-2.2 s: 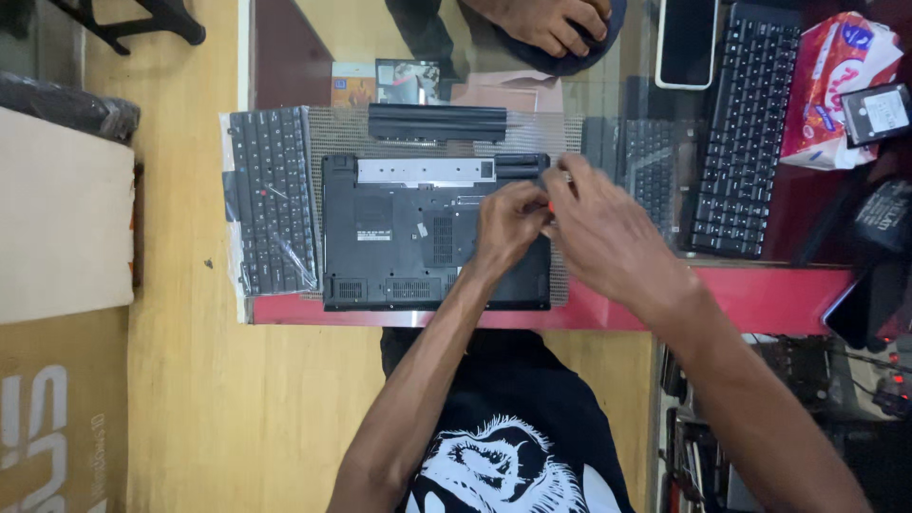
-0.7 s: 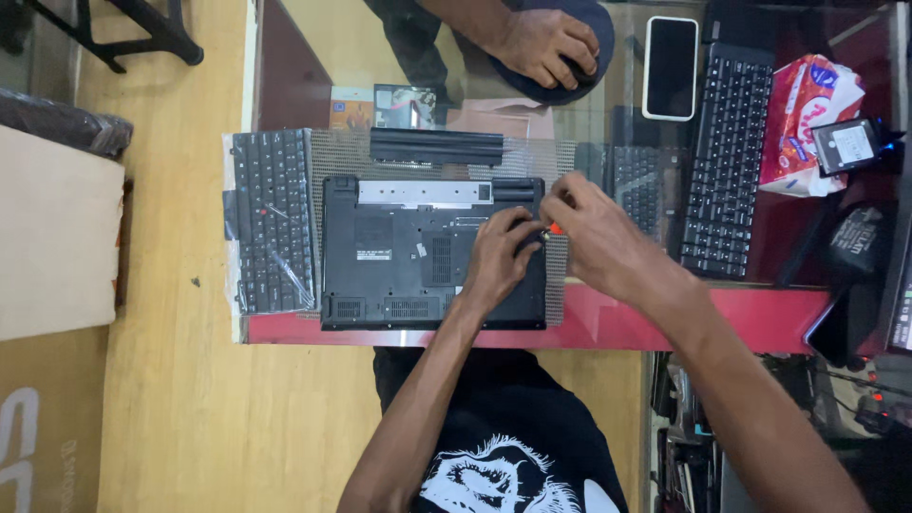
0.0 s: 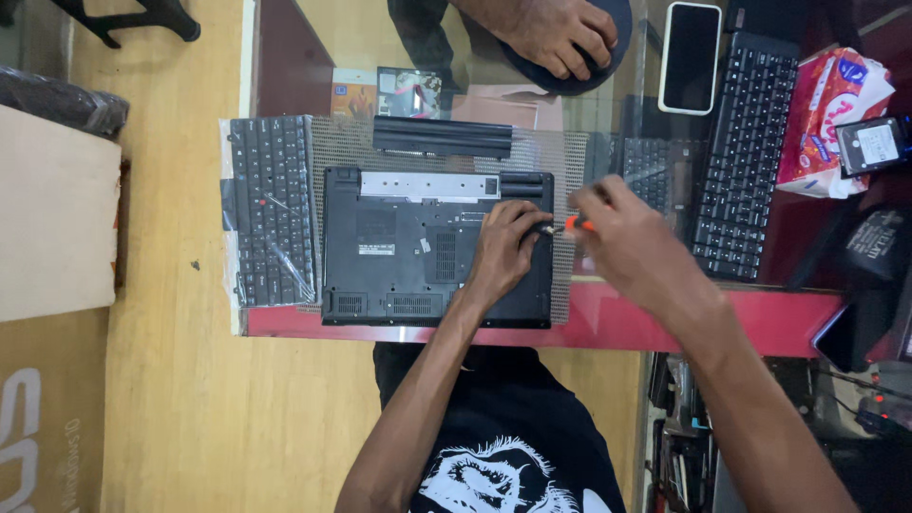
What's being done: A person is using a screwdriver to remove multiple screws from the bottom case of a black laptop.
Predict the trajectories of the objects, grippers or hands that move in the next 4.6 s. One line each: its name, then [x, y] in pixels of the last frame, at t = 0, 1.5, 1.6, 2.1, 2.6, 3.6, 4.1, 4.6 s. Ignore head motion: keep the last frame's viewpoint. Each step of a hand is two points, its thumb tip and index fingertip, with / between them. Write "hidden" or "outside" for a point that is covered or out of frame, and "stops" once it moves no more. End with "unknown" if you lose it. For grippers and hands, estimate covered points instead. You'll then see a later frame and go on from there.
orange and black screwdriver: [573, 224] hidden [557, 225] [569, 224] [583, 213] [572, 220] [612, 210] [607, 214]
right hand: [578, 240]/[572, 212] [557, 239]/[550, 230] [559, 234]/[556, 216] [584, 230]/[571, 221] [591, 221]/[585, 211] [578, 234]/[568, 211] [627, 224]/[619, 208] [625, 226]/[618, 210]

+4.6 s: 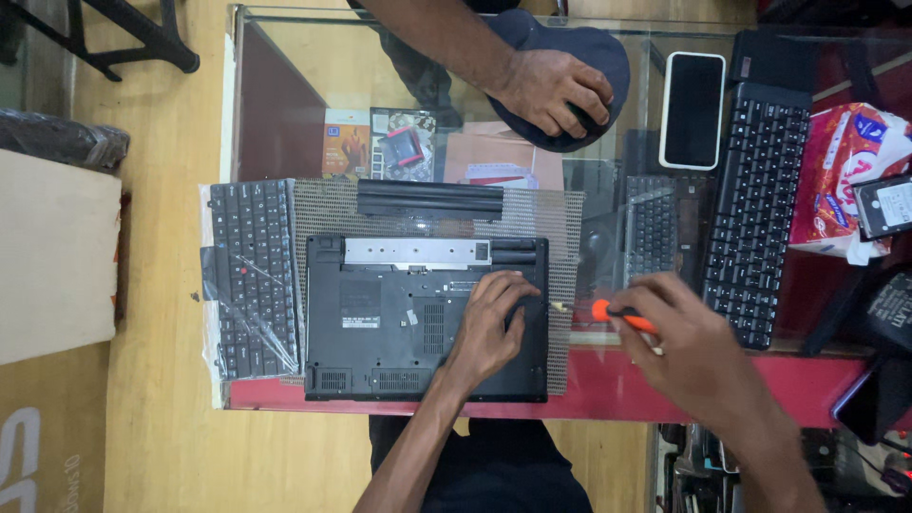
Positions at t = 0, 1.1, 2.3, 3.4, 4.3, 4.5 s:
orange and black screwdriver: [601, 309] [628, 339] [564, 303] [555, 323] [567, 315] [582, 320]
left hand: [520, 313]/[537, 295] [522, 302]/[535, 280] [522, 303]/[537, 285] [555, 305]/[551, 306] [569, 315]/[555, 301] [548, 308]/[532, 287]
right hand: [621, 325]/[614, 306] [653, 354]/[676, 345] [549, 320]/[578, 310] [567, 342]/[555, 319] [563, 321]/[569, 269] [590, 325]/[584, 299]

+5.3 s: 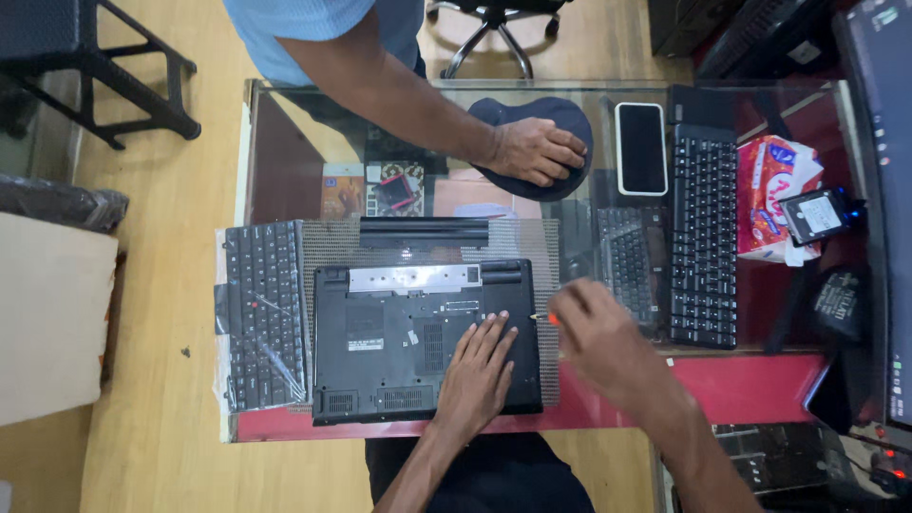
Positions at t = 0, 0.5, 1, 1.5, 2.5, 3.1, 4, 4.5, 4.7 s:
orange and black screwdriver: [553, 318] [538, 304] [550, 302] [542, 306] [595, 362] [572, 355] [561, 361] stops
left hand: [509, 364]/[516, 331] [510, 362]/[517, 329] [505, 345]/[512, 321] [509, 345]/[516, 324] [435, 348]/[415, 321] [421, 331]/[406, 331] [429, 331]/[414, 341] [434, 362]/[416, 387] [447, 383]/[444, 390]
right hand: [568, 325]/[551, 312] [570, 339]/[540, 318] [568, 342]/[533, 314] [559, 331]/[544, 309] [605, 384]/[615, 370] [567, 376]/[578, 369] [471, 420]/[488, 407] [487, 398]/[486, 409] [487, 401]/[488, 409]

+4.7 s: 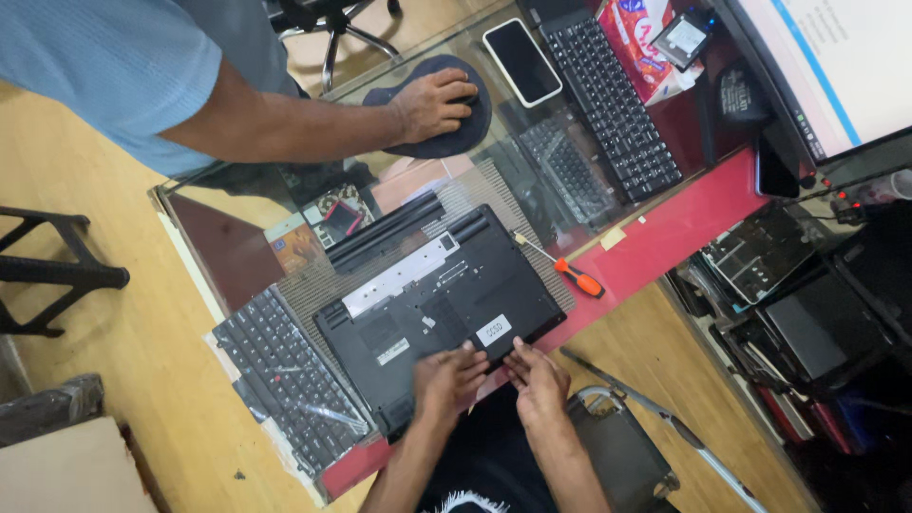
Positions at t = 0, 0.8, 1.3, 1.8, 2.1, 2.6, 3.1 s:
left hand: [474, 343]/[476, 351] [491, 346]/[487, 346] [489, 344]/[489, 346] [490, 348]/[489, 348] [488, 346]/[487, 349] [466, 338]/[468, 335] [456, 326]/[453, 317]
right hand: [515, 341]/[520, 347] [526, 342]/[528, 347] [520, 337]/[524, 345] [544, 348]/[530, 346] [525, 328]/[525, 326] [522, 325]/[530, 322] [542, 276]/[534, 271]

